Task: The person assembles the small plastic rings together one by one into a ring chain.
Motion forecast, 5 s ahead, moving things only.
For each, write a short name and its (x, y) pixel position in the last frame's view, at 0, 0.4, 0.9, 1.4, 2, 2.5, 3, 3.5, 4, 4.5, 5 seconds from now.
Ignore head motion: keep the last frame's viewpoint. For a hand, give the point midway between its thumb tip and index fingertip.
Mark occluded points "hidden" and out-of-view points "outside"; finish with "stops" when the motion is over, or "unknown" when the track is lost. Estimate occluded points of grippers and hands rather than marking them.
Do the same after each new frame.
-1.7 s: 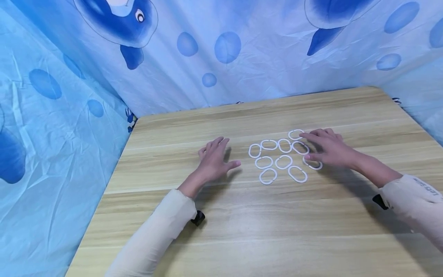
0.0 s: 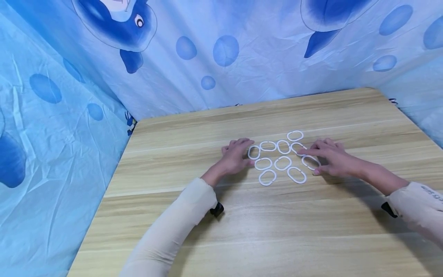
white plastic ring: (254, 152) (254, 152) (254, 153) (254, 152) (253, 153) (252, 153) (250, 154) (250, 156) (255, 156) (257, 157) (262, 158)
white plastic ring: (311, 163) (311, 163) (311, 163) (311, 162) (313, 162) (316, 162) (317, 163) (311, 157) (299, 148) (285, 147) (276, 150)
left hand: (252, 152) (254, 151) (255, 152) (255, 153) (253, 153) (251, 154) (251, 153) (251, 155) (257, 156) (257, 155) (262, 156)
right hand: (305, 164) (304, 165) (305, 167) (305, 166) (306, 166) (308, 165) (308, 165) (303, 157) (292, 148) (281, 147) (268, 150)

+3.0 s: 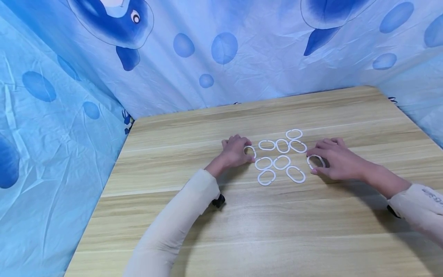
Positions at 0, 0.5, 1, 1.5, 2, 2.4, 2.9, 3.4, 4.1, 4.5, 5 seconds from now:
white plastic ring: (249, 153) (249, 155) (254, 156) (256, 156) (261, 157) (261, 157) (260, 157) (262, 157) (262, 157) stops
white plastic ring: (316, 162) (311, 157) (298, 147) (284, 147) (275, 150) (273, 149) (271, 149) (269, 150) (267, 148) stops
left hand: (250, 152) (250, 154) (255, 155) (256, 154) (261, 155) (261, 155) (260, 154) (263, 153) (260, 154) (261, 157) (255, 150)
right hand: (307, 164) (302, 157) (292, 147) (280, 146) (267, 150) (265, 149) (263, 149) (262, 150) (261, 148) (261, 148) (264, 147)

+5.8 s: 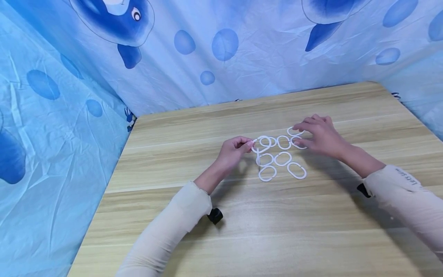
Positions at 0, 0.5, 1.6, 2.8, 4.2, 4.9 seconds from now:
white plastic ring: (299, 142) (299, 142) (300, 142) (292, 135) (263, 130) (259, 138)
right hand: (292, 136) (299, 142) (295, 143) (286, 133) (260, 130) (256, 137)

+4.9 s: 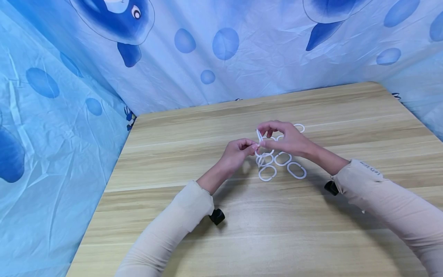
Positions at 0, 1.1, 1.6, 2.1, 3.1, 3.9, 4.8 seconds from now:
right hand: (256, 137) (256, 141) (255, 143) (255, 143) (295, 124) (296, 134) (294, 132)

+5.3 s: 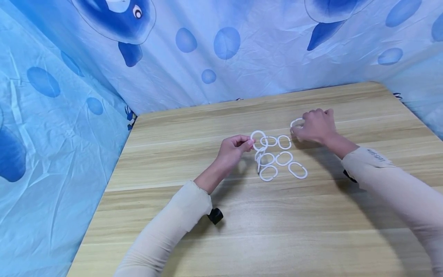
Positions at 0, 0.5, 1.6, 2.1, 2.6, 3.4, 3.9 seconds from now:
white plastic ring: (298, 125) (301, 121) (284, 132) (278, 139) (269, 143) stops
right hand: (299, 125) (297, 121) (280, 134) (274, 140) (267, 145) stops

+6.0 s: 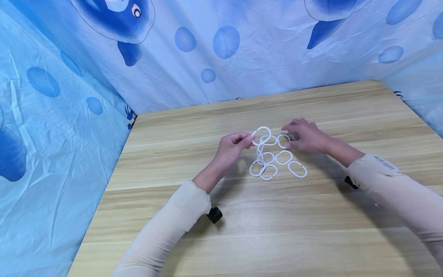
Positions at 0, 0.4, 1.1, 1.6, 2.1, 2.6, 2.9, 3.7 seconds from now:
white plastic ring: (284, 142) (284, 141) (285, 140) (286, 141) (285, 139) (283, 129) (281, 129) (273, 121)
right hand: (282, 138) (279, 140) (280, 141) (280, 141) (280, 138) (278, 129) (277, 129) (269, 121)

